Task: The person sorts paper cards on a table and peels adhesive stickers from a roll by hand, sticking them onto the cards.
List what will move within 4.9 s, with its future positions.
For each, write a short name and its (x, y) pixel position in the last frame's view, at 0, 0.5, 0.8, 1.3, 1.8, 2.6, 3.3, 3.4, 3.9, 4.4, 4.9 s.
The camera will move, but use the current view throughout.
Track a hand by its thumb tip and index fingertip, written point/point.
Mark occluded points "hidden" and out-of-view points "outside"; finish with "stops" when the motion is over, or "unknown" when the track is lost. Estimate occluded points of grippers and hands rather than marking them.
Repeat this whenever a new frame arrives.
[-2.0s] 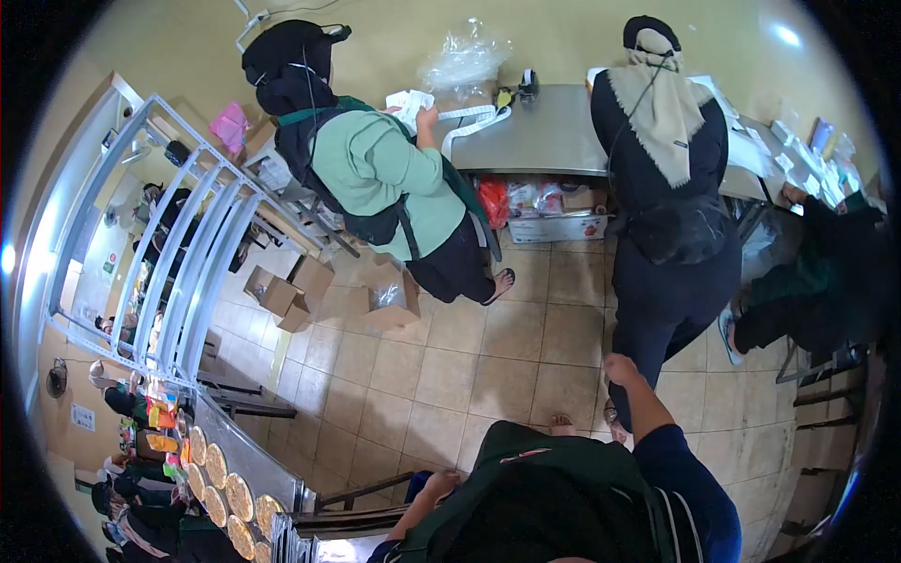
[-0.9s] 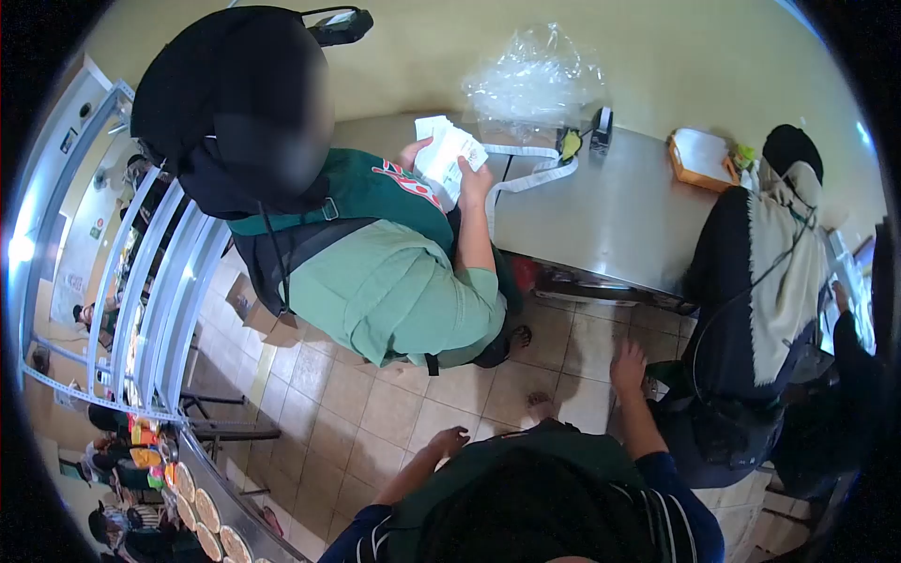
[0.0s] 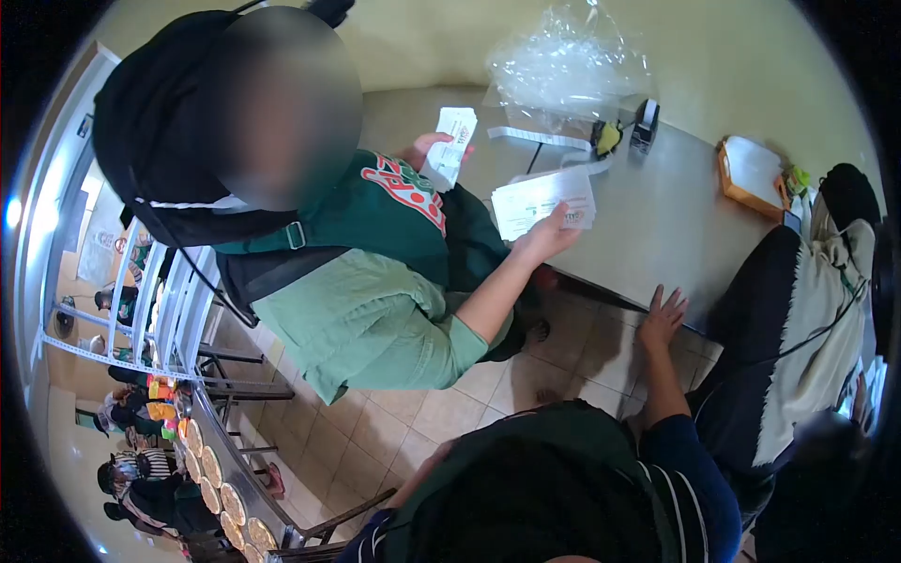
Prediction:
stack of white printed cards: (543, 203) (543, 203) (607, 248) (642, 253) (593, 285) (564, 268) (560, 270) (545, 266) (535, 276) (548, 265) (541, 271)
left hand: (467, 444)/(464, 438) (491, 415)/(489, 407) (530, 403)/(538, 393) (589, 370)/(595, 352) (589, 272)/(608, 273) (581, 258)/(572, 251) (579, 257)/(569, 251) (569, 257)/(559, 253) (560, 266)/(548, 261) (570, 257)/(563, 254) (561, 264)/(552, 260)
right hand: (651, 323)/(664, 285) (621, 240)/(627, 219) (621, 256)/(628, 245) (656, 255)/(654, 249) (626, 278)/(624, 274) (604, 250)/(611, 240) (587, 257)/(595, 247) (603, 242)/(603, 244) (637, 226)/(638, 224) (609, 234)/(607, 234) (619, 231)/(616, 233)

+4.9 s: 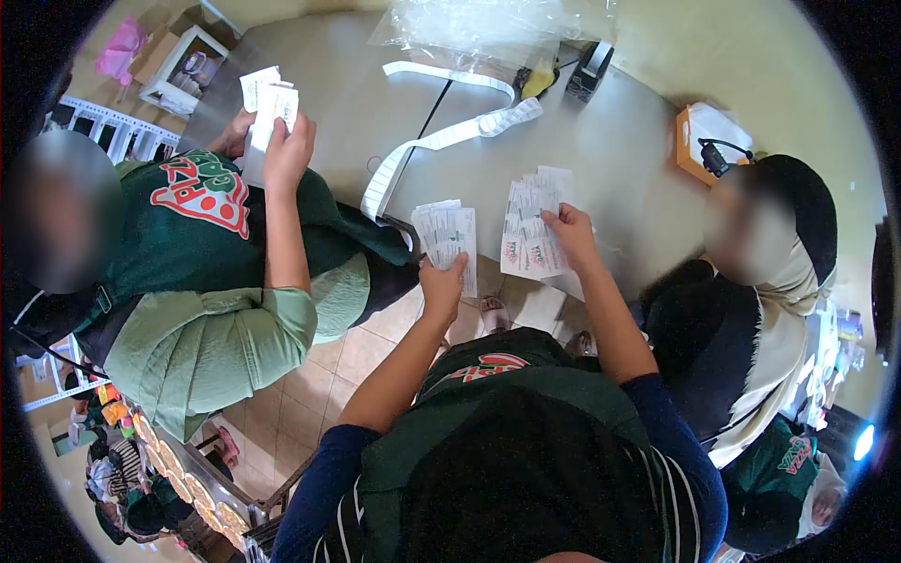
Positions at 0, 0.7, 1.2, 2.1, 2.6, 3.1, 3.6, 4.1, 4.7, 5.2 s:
stack of white printed cards: (446, 241) (468, 221) (466, 212) (453, 203) (450, 197) (457, 195) stops
left hand: (465, 255)/(455, 246) (486, 239)/(471, 226) (482, 231)/(475, 220) (472, 226)/(464, 215) (467, 216)/(457, 207) (475, 215)/(467, 204) (473, 218)/(462, 208) (477, 219)/(469, 207) stops
right hand: (542, 213)/(539, 214) (556, 192)/(566, 196) (524, 202)/(523, 207) (507, 203)/(512, 204) (532, 195)/(542, 191) (516, 190)/(515, 195) (521, 190)/(540, 181) (503, 200)/(502, 201) (539, 191)/(555, 180) (528, 186)/(529, 191)

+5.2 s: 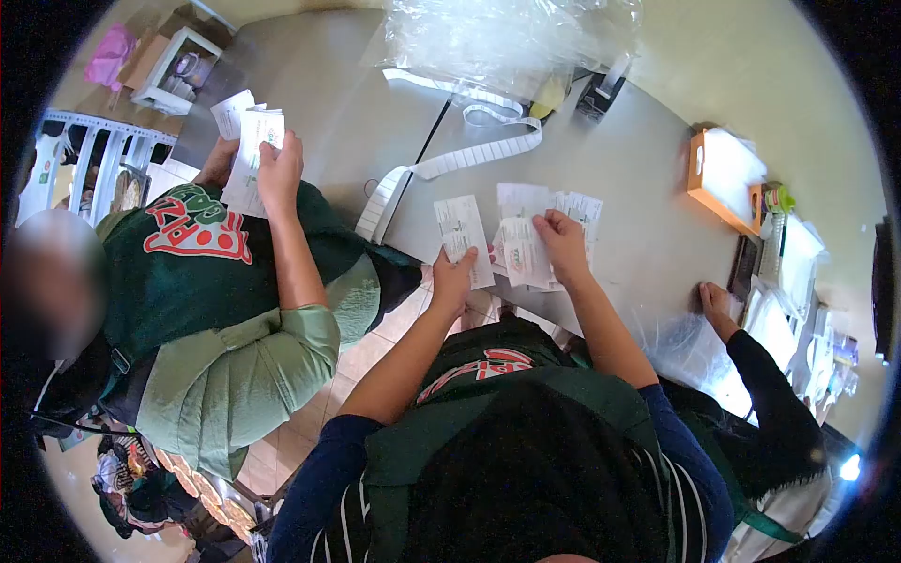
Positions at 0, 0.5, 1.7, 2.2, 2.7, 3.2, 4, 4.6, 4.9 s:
stack of white printed cards: (462, 235) (545, 236) (525, 257) stops
fanned bunch of white printed cards: hidden hidden (221, 183) (221, 183) (221, 183) (221, 183) (221, 183) (330, 226) (319, 184)
left hand: (476, 250)/(471, 238) (510, 235)/(485, 222) (406, 278)/(377, 240) (312, 307)/(244, 237) (316, 332)/(252, 254) (335, 337)/(272, 256) (367, 351)/(301, 268) (382, 313)/(388, 291) (351, 271)/(363, 234)
right hand: (530, 221)/(531, 225) (559, 227)/(587, 210) (535, 237)/(554, 205) (541, 238)/(558, 215) (539, 236)/(558, 214) (539, 235)/(558, 213) (475, 188)/(482, 150) (382, 199)/(382, 177) (392, 166)/(384, 149)

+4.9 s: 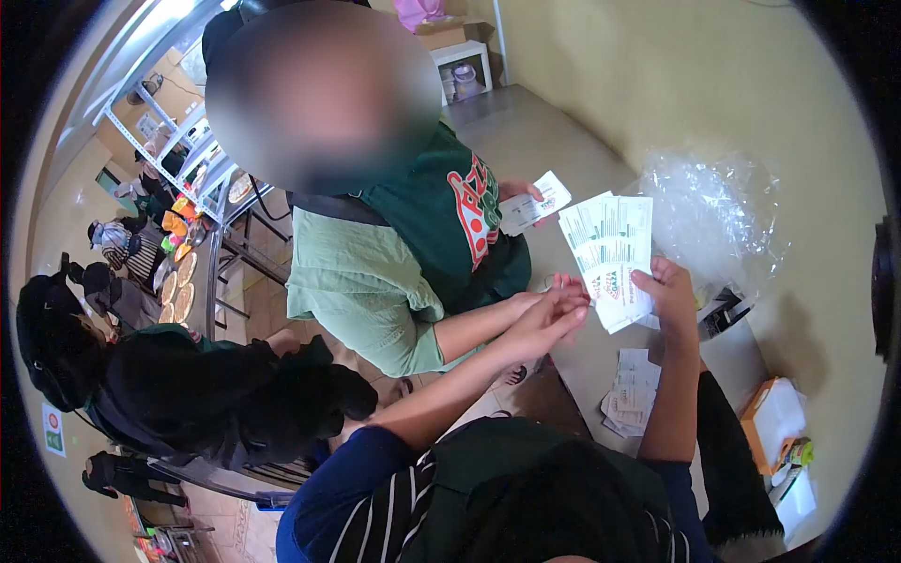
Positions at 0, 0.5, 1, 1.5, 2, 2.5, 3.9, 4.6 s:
fanned bunch of white printed cards: (610, 256) (583, 298) (582, 309) (573, 328) (592, 336) (598, 330) (551, 262) (575, 230)
left hand: (582, 311)/(586, 300) (583, 292)/(598, 288) (593, 320)/(592, 307) (574, 329)/(578, 325) (597, 347)/(595, 338) (601, 348)/(599, 342) (544, 262)/(542, 255) (601, 361)/(611, 334)
right hand: (632, 277)/(629, 266) (643, 308)/(642, 307) (632, 322)/(640, 317) (635, 359)/(637, 360) (637, 371)/(653, 368) (627, 352)/(627, 350) (620, 392)/(669, 387) (617, 393)/(656, 407)

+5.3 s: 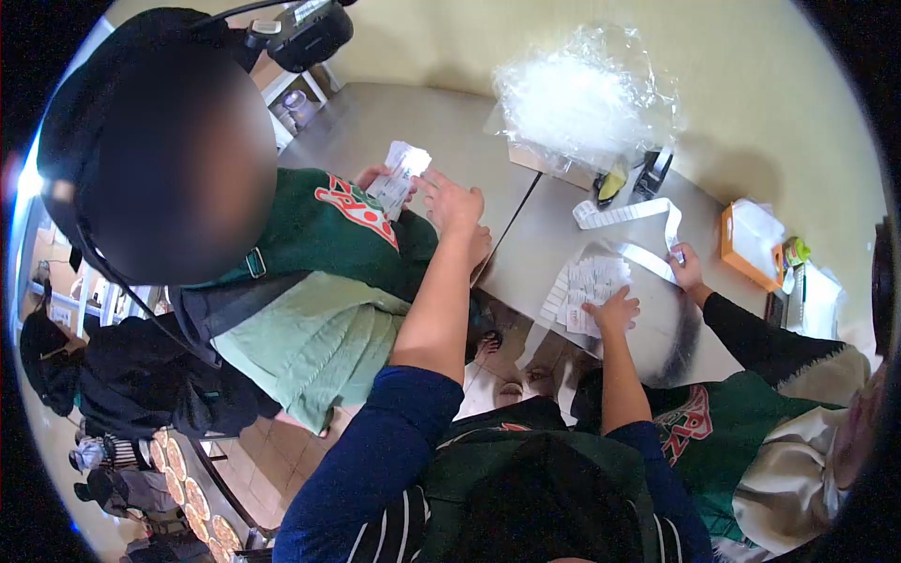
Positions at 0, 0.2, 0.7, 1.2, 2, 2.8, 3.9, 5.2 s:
left hand: (473, 194)/(424, 171) (462, 202)/(416, 175) (445, 218)/(416, 178) (440, 219)/(418, 181) (435, 231)/(423, 194) (575, 325)/(569, 301) (582, 318)/(570, 291) (564, 308)/(569, 277)
right hand: (587, 309)/(630, 288) (584, 308)/(631, 288) (577, 309)/(619, 289) (576, 308)/(618, 288) (577, 310)/(618, 289) (594, 309)/(632, 291) (602, 306)/(626, 306) (595, 301)/(613, 296)

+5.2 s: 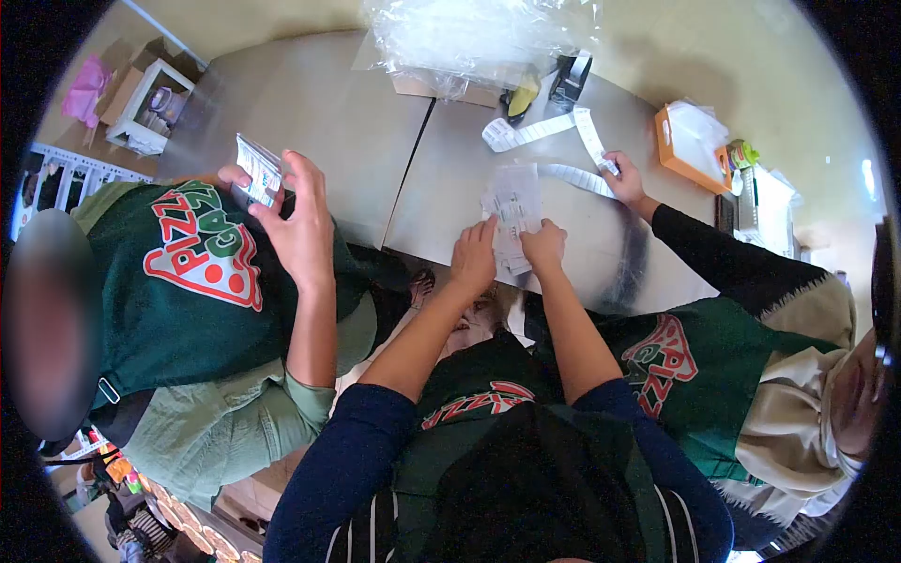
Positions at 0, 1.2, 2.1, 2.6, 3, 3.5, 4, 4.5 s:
stack of white printed cards: (512, 211) (558, 217) (469, 355) (466, 365) (476, 330) (470, 291) (476, 220) (491, 217)
long white sticker strip: (574, 175) (574, 175) (574, 175) (574, 175) (574, 175) (574, 175) (563, 199) (565, 216)
left hand: (491, 250)/(490, 215) (503, 245)/(488, 216) (467, 351)/(508, 340) (471, 339)/(510, 336) (427, 333)/(477, 323) (441, 287)/(445, 283) (457, 221)/(444, 214) (532, 265)/(530, 246)
right hand: (525, 235)/(545, 224) (558, 245)/(568, 225) (474, 315)/(469, 285) (481, 313)/(454, 286) (507, 314)/(509, 279) (505, 277)/(517, 256) (547, 228)/(548, 224) (569, 207)/(565, 199)

